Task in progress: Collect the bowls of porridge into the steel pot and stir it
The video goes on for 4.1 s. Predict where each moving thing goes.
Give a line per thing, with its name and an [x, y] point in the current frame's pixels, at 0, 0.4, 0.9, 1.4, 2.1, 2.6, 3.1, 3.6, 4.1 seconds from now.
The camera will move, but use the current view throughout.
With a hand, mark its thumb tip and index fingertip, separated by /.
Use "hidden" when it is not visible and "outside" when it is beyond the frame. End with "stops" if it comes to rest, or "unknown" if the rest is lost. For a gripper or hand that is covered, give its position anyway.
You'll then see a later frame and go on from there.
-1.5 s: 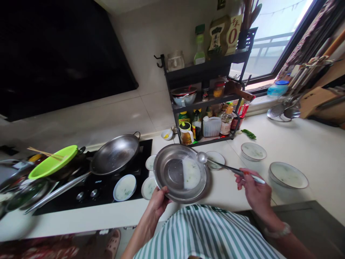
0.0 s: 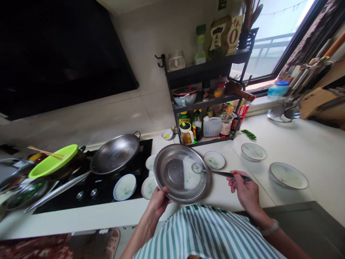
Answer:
long-handled metal spoon: [220, 173] [221, 173] [221, 173] [221, 173] [238, 166] [238, 168] [214, 171] [215, 169] [219, 171]
right hand: [235, 172]/[231, 172] [235, 172]/[231, 172] [235, 171]/[232, 172] [235, 171]/[232, 172] [251, 169]/[246, 167] [254, 174]/[248, 171] [226, 179]/[220, 175] [229, 168]/[226, 169] [233, 170]/[231, 170]

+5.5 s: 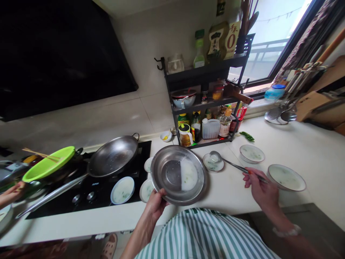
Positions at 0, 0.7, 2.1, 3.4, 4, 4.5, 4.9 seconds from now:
long-handled metal spoon: [237, 166] [233, 167] [218, 174] [219, 175] [222, 174] [222, 176] [227, 172]
right hand: [250, 172]/[245, 169] [250, 173]/[244, 170] [232, 173]/[228, 173] [234, 173]/[230, 174] [237, 172]/[233, 174] [237, 173]/[234, 174] [244, 172]/[240, 172]

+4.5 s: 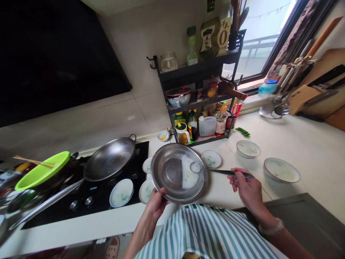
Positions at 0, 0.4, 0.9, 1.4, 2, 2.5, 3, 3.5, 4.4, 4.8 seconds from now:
long-handled metal spoon: [220, 172] [225, 168] [231, 165] [232, 165] [210, 171] [215, 169] [216, 170] [217, 170] [228, 166] [235, 164]
right hand: [235, 169]/[232, 170] [241, 167]/[237, 168] [243, 175]/[236, 171] [248, 169]/[244, 167] [223, 171]/[219, 171] [229, 168]/[226, 168] [230, 167]/[227, 169] [231, 167]/[229, 169] [244, 164]/[241, 165] [248, 166]/[244, 165]

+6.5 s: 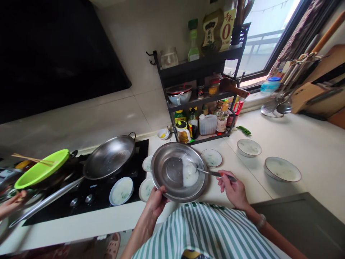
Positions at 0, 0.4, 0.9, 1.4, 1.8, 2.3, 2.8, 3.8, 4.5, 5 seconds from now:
long-handled metal spoon: [210, 173] [215, 171] [215, 169] [216, 170] [217, 171] [218, 172] [227, 165] [237, 165] [212, 171] [218, 170]
right hand: [223, 174]/[219, 173] [228, 170]/[225, 170] [230, 169]/[227, 169] [231, 169]/[227, 170] [232, 169]/[228, 170] [232, 169]/[228, 170] [243, 163]/[240, 164] [252, 169]/[248, 167] [224, 173]/[220, 171] [232, 168]/[230, 170]

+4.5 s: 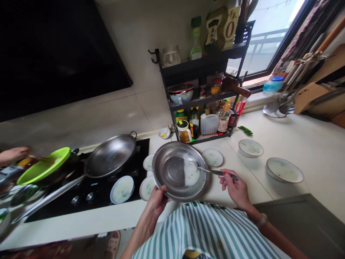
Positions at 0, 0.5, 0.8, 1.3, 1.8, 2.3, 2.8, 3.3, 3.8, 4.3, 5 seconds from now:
shallow steel pot: [180, 171] [180, 171] [179, 171] [178, 172] [179, 171] [180, 165] [181, 164] [182, 164] [180, 164] stops
long-handled metal spoon: [213, 171] [219, 170] [221, 169] [235, 165] [235, 164] [214, 166] [216, 168] [221, 167] [227, 165] [239, 162] hidden
left hand: [169, 190]/[165, 185] [169, 190]/[165, 185] [168, 190]/[164, 185] [168, 189]/[164, 184] [168, 189]/[165, 183] [166, 182]/[165, 175] [168, 180]/[166, 173] [169, 179]/[167, 173] [168, 179]/[166, 173] stops
right hand: [225, 173]/[221, 171] [233, 168]/[231, 170] [236, 167]/[233, 168] [250, 164]/[247, 165] [247, 176]/[240, 172] [227, 173]/[221, 170] [230, 167]/[226, 167] [236, 166]/[232, 166] [243, 164]/[240, 164] [253, 164]/[248, 163] unknown

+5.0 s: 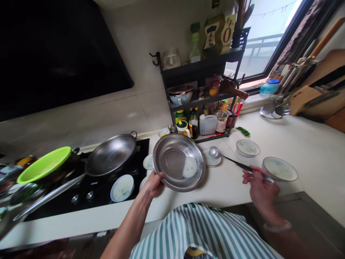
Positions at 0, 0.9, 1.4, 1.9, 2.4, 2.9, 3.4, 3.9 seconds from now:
long-handled metal spoon: hidden [215, 166] [217, 166] [225, 164] [234, 161] [233, 162] [210, 166] [215, 167]

